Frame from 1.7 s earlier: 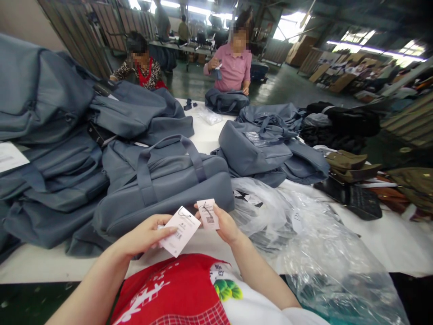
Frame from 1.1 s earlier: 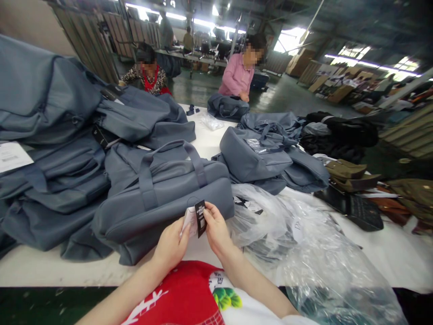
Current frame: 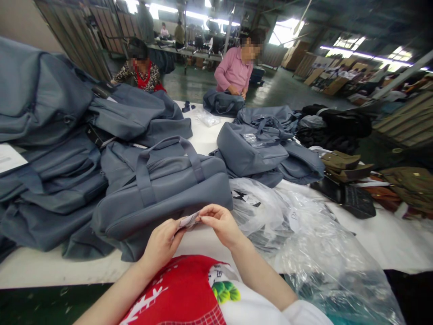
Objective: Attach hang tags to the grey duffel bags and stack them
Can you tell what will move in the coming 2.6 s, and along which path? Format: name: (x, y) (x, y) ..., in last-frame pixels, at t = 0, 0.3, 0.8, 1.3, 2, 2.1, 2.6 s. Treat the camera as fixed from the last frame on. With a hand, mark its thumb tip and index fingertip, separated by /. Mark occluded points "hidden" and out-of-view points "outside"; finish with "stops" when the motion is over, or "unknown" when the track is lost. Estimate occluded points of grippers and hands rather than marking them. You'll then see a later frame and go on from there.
black and white hang tag set: (188, 221) (191, 229) (176, 237) (169, 239) (117, 279) (106, 280) (62, 245)
left hand: (183, 230)/(187, 224) (185, 235)/(190, 234) (177, 241)/(181, 241) (169, 242)/(175, 239) (135, 236)/(140, 231) (128, 239)/(133, 236) (90, 211)/(93, 217)
right hand: (203, 219)/(201, 215) (218, 196)/(221, 190) (188, 221)/(185, 214) (181, 232)/(178, 228) (161, 209)/(154, 209) (158, 198)/(148, 202) (129, 178)/(130, 177)

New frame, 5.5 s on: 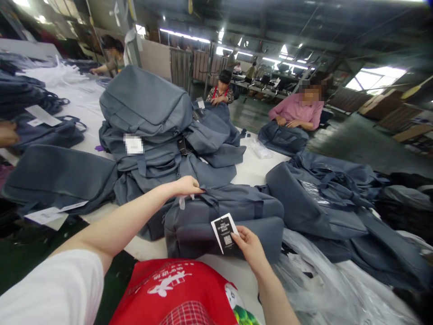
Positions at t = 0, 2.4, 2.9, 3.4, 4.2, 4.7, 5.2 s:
grey duffel bag: (223, 219) (41, 125) hidden hidden hidden hidden hidden
grey duffel bag: (283, 138) (283, 138) (283, 138) (283, 138) (283, 138) (283, 138) (254, 177)
small white plastic packet: hidden hidden (153, 228) (250, 233) (237, 239) (285, 199) (275, 189)
small white plastic packet: hidden hidden (151, 224) (239, 230) (225, 189) (221, 200) (217, 212)
right hand: (232, 233)/(231, 231) (46, 162)/(53, 167) (156, 231)/(157, 229) (268, 235)/(265, 236) (244, 220)/(243, 224) (291, 188)/(290, 192) (277, 167)/(273, 170)

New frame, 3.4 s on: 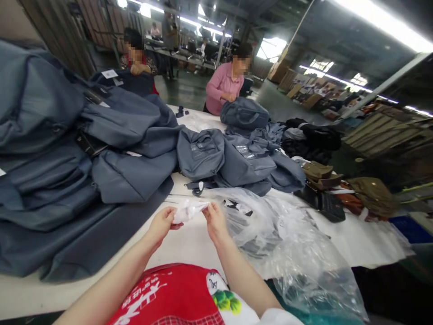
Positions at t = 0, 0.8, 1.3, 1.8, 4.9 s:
grey duffel bag: (201, 153) (201, 153) (201, 153) (195, 150) (167, 191)
small white plastic packet: (193, 210) (186, 221) (222, 165) (211, 159) hidden
small white plastic packet: (181, 213) (161, 179) (161, 192) (161, 205) hidden
left hand: (180, 211)/(179, 214) (157, 189)/(154, 194) unknown
right hand: (207, 204)/(206, 206) (189, 200)/(190, 204) (224, 154)/(225, 157) (207, 139)/(205, 143) (241, 196)/(241, 200)

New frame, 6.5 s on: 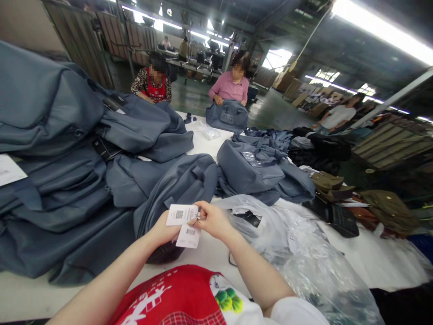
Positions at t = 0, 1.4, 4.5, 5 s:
black and white hang tag set: (185, 224) (169, 249) (174, 223) (184, 207)
grey duffel bag: (177, 197) (177, 197) (183, 195) (187, 186)
small white plastic packet: hidden (166, 242) (160, 221) (158, 209)
left hand: (188, 222)/(190, 218) (164, 237)/(170, 228) (167, 196)/(171, 206) (163, 191)/(166, 198)
right hand: (192, 222)/(193, 210) (171, 249)/(172, 253) (173, 221)/(174, 211) (185, 209)/(184, 205)

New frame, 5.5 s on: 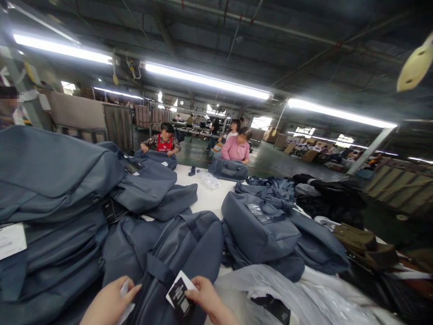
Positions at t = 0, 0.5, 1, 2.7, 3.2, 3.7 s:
black and white hang tag set: (181, 294) (185, 294) (188, 290) outside hidden hidden
grey duffel bag: (181, 262) (181, 262) (176, 280) outside hidden hidden
small white plastic packet: (127, 302) outside hidden hidden outside (4, 314)
left hand: (137, 284)/(130, 298) outside (159, 292)/(142, 282) outside unknown
right hand: (183, 297)/(187, 291) (206, 301)/(208, 306) (192, 316)/outside unknown

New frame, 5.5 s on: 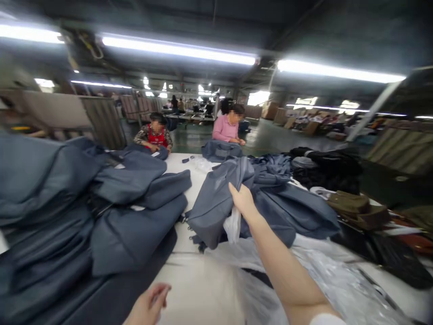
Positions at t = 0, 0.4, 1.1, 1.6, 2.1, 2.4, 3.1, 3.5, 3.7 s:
grey duffel bag: (220, 200) (148, 282) (137, 286) (129, 285) (135, 283) (135, 287) (130, 295) (136, 278) (140, 274)
small white plastic packet: (233, 225) outside outside outside outside outside outside outside outside
left hand: (170, 286)/(173, 294) (128, 293)/(129, 293) (67, 315)/(69, 305) outside outside outside outside outside outside
right hand: (228, 185)/(228, 185) outside outside outside outside outside outside outside outside

